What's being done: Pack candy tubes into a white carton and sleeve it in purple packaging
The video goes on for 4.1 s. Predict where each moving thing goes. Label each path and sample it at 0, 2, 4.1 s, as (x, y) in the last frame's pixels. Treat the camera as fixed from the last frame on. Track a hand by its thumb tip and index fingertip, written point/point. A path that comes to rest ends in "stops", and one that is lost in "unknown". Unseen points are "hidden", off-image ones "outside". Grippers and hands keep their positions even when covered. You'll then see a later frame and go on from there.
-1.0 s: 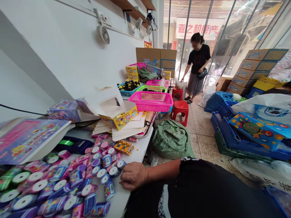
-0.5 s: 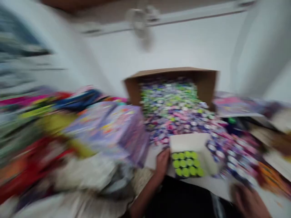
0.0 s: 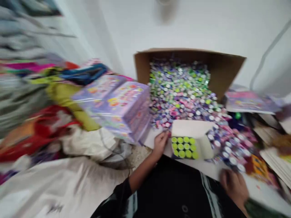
green-capped candy tube: hidden (180, 107) (176, 101)
left hand: (170, 132)/(168, 142) (180, 108)/(178, 104) (181, 102)/(177, 100)
right hand: (216, 162)/(216, 162) (198, 95)/(198, 93) (191, 100)/(193, 98)

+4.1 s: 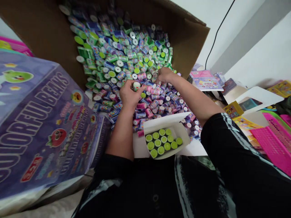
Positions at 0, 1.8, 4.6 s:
green-capped candy tube: (136, 87) (177, 143) hidden
left hand: (143, 87)/(136, 85) (176, 148)/(189, 128) unknown
right hand: (155, 83)/(157, 80) (175, 148)/(173, 140) unknown

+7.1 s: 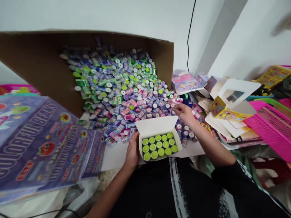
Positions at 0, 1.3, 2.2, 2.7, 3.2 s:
green-capped candy tube: hidden hidden hidden (160, 90) (161, 144)
right hand: (173, 109)/(173, 111) (154, 140)/(150, 141) (143, 145)/(142, 145) (163, 95)/(159, 89) (164, 146)/(160, 139)

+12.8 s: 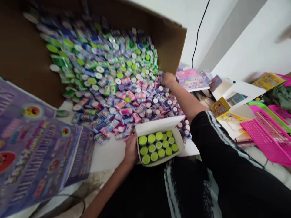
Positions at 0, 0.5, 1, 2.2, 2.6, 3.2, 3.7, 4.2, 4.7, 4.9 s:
green-capped candy tube: hidden (193, 132) hidden (165, 133) stops
green-capped candy tube: hidden hidden hidden hidden hidden (188, 130) (173, 133) stops

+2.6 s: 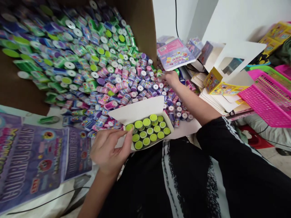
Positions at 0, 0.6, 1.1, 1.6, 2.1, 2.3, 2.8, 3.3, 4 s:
green-capped candy tube: hidden (172, 110) (159, 117) (162, 116) stops
purple-capped candy tube: hidden hidden hidden hidden hidden (175, 125) (157, 135) (138, 138) (134, 134)
purple-capped candy tube: hidden hidden hidden hidden hidden (178, 123) (156, 126) (149, 132) (141, 132)
left hand: (129, 130)/(129, 133) (169, 123)/(165, 111) (164, 120)/(159, 116) (164, 118)/(163, 120) (148, 135)/(150, 136) (148, 135)/(150, 136) (150, 139)/(156, 132) (135, 138)/(134, 138) (139, 136)/(134, 136)

